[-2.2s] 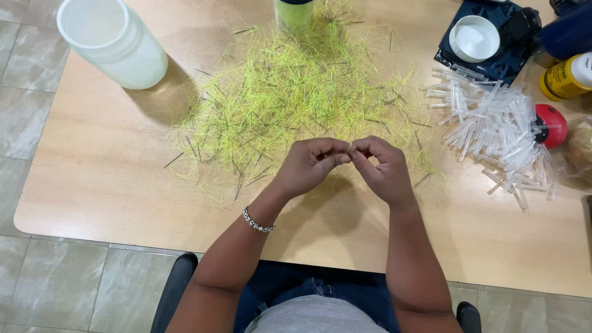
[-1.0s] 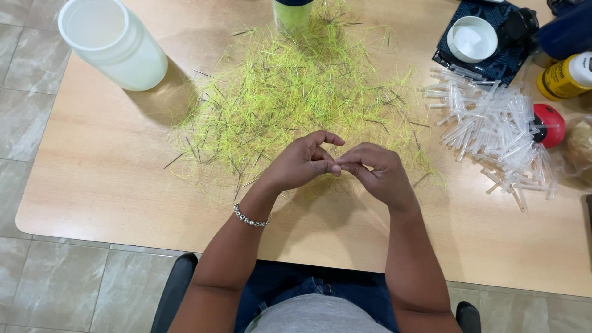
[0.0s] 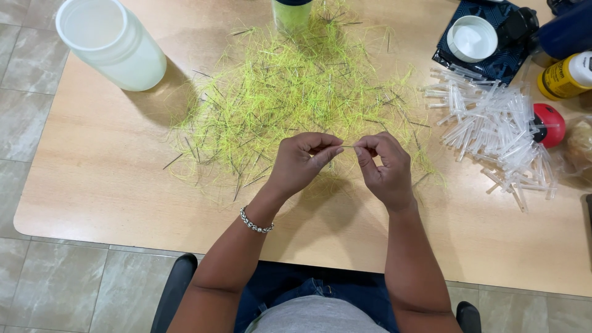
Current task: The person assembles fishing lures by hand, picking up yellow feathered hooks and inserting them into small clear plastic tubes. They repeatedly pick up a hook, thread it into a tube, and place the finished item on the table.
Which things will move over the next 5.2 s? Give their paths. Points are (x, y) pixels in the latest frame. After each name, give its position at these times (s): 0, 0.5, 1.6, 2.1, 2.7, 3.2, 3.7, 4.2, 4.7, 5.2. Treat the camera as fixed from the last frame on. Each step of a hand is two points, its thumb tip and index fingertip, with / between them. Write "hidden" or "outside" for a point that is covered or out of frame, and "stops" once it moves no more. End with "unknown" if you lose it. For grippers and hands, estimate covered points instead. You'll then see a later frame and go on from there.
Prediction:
small clear plastic tube: hidden hidden hidden hidden hidden hidden hidden hidden (323, 122) (330, 133)
left hand: (340, 149)/(340, 144) (344, 156)/(346, 152) (384, 146)/(386, 133) (434, 166)/(433, 152) (478, 167)/(493, 138) (466, 154)/(471, 147) (452, 137)/(471, 124) (353, 134)/(352, 133) (338, 130)/(339, 130) (346, 142)/(343, 137)
right hand: (358, 145)/(357, 145) (331, 164)/(344, 146) (444, 135)/(442, 141) (486, 135)/(486, 135) (547, 154)/(544, 152) (544, 151)/(543, 149) (546, 152)/(543, 150) (444, 131)/(442, 135) (355, 137)/(354, 138) (356, 138)/(356, 139)

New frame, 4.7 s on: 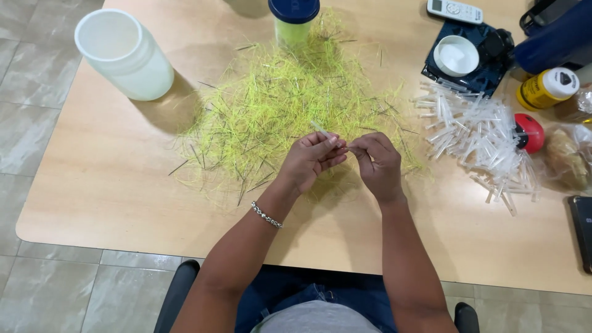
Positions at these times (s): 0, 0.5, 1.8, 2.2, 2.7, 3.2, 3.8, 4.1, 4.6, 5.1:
hook with yellow thread: (349, 148) (347, 146) (343, 144) (332, 147) (328, 149) (341, 151) (344, 156) (345, 156) (347, 152) (349, 154)
small clear plastic tube: (321, 130) (327, 141) (328, 142) (324, 147) (325, 149) (334, 150) (339, 155) (340, 155) (343, 152) (346, 154)
left hand: (335, 138)/(337, 138) (343, 149)/(340, 145) (345, 148)/(338, 143) (346, 151)/(340, 146) (346, 154)/(340, 148) (338, 146)/(342, 144) (340, 159)/(343, 154) (342, 158)/(343, 154) (343, 152)/(343, 149) (348, 153)/(351, 146)
right hand: (351, 144)/(351, 145) (353, 145)/(353, 146) (354, 144)/(353, 146) (354, 143)/(353, 145) (347, 150)/(349, 147) (355, 152)/(356, 147) (351, 155)/(354, 151) (347, 158)/(349, 154) (361, 149)/(363, 147) (354, 153)/(357, 151)

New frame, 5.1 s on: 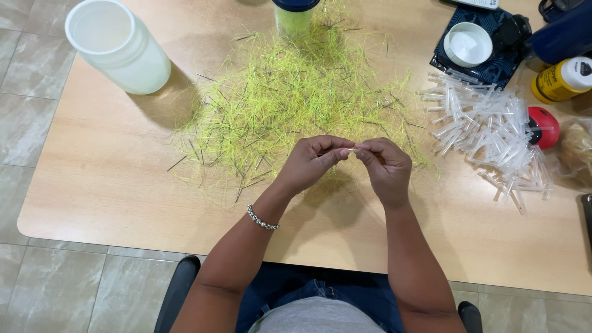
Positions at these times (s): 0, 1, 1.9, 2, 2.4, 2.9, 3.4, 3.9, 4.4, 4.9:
left hand: (350, 150)/(353, 142) (352, 156)/(357, 150) (347, 153)/(351, 145) (346, 151)/(349, 142) (326, 125)/(332, 112) (149, 19)/(152, 24) (113, 16)/(115, 28) (261, 67)/(253, 52) (317, 124)/(326, 118) (346, 140)/(348, 135)
right hand: (357, 149)/(361, 147) (359, 147)/(363, 144) (355, 151)/(354, 142) (353, 151)/(352, 141) (342, 160)/(356, 132) (350, 155)/(353, 141) (352, 151)/(352, 140) (356, 148)/(354, 139) (356, 144)/(351, 138) (347, 143)/(352, 137)

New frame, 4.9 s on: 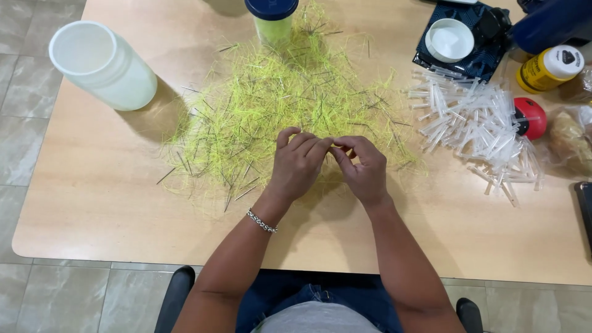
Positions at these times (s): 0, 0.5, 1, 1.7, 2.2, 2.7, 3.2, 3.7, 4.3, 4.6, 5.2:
left hand: (329, 143)/(330, 138) (331, 142)/(328, 140) (318, 135)/(320, 135) (286, 118)/(288, 121) (363, 195)/(359, 147) (318, 143)/(318, 140) (275, 117)/(276, 113) (219, 103)/(224, 99) (351, 202)/(365, 171) (356, 200)/(361, 192) (347, 193)/(350, 190)
right hand: (330, 146)/(334, 140) (352, 141)/(351, 137) (373, 152)/(377, 146) (423, 157)/(425, 163) (384, 157)/(376, 156) (475, 147)/(477, 141) (545, 165)/(553, 152) (572, 182)/(580, 167) (371, 227)/(362, 231) (382, 215)/(370, 221) (420, 172)/(408, 166)

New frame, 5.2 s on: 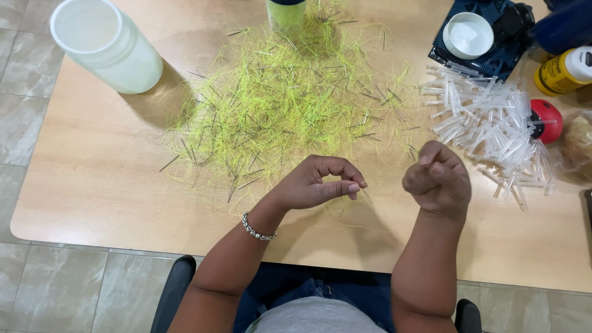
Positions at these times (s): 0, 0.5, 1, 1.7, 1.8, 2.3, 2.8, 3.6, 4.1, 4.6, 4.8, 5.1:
hook with yellow thread: (364, 191) hidden hidden hidden hidden (366, 185) (365, 179) (366, 168) (359, 159) (351, 157) stops
left hand: (359, 189)/(362, 186) (341, 156)/(347, 150) (285, 117)/(276, 101) (367, 188)/(379, 162) (366, 189)/(381, 170) (361, 184)/(365, 183) (356, 174)/(363, 174) (358, 177)/(366, 172) (351, 166)/(358, 153) (347, 162)/(348, 141) (347, 162)/(351, 144) (341, 154)/(354, 150)
right hand: (433, 171)/(422, 163) (461, 150)/(452, 141) (465, 149)/(457, 146) (396, 195)/(381, 201) (396, 200)/(381, 206) (385, 177)/(381, 159) (423, 147)/(421, 144) (370, 168)/(372, 162) (354, 163)/(355, 156) (350, 162)/(348, 157) stops

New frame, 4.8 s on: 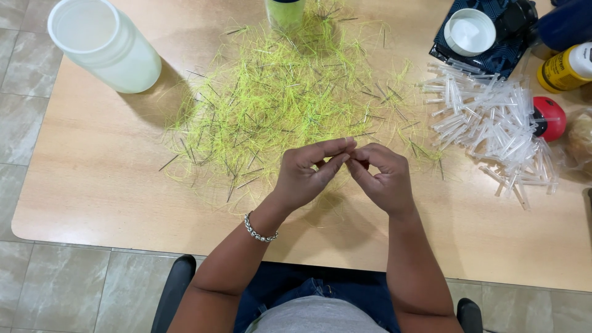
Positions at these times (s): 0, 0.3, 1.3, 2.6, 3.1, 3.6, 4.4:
hook with yellow thread: (350, 154) (348, 155) hidden (364, 187) (363, 184) (365, 181) (346, 162)
left hand: (346, 158)/(349, 140) (339, 150)/(352, 146) (314, 125)/(325, 119) (361, 197)/(370, 181) (361, 195)/(369, 181) (357, 197)/(368, 183) (334, 153)/(335, 127)
right hand: (347, 159)/(347, 156) (348, 158)/(348, 156) (567, 206)/(565, 194) (386, 180)/(370, 168) (378, 174)/(365, 168) (371, 167)/(371, 163) (354, 163)/(354, 160)

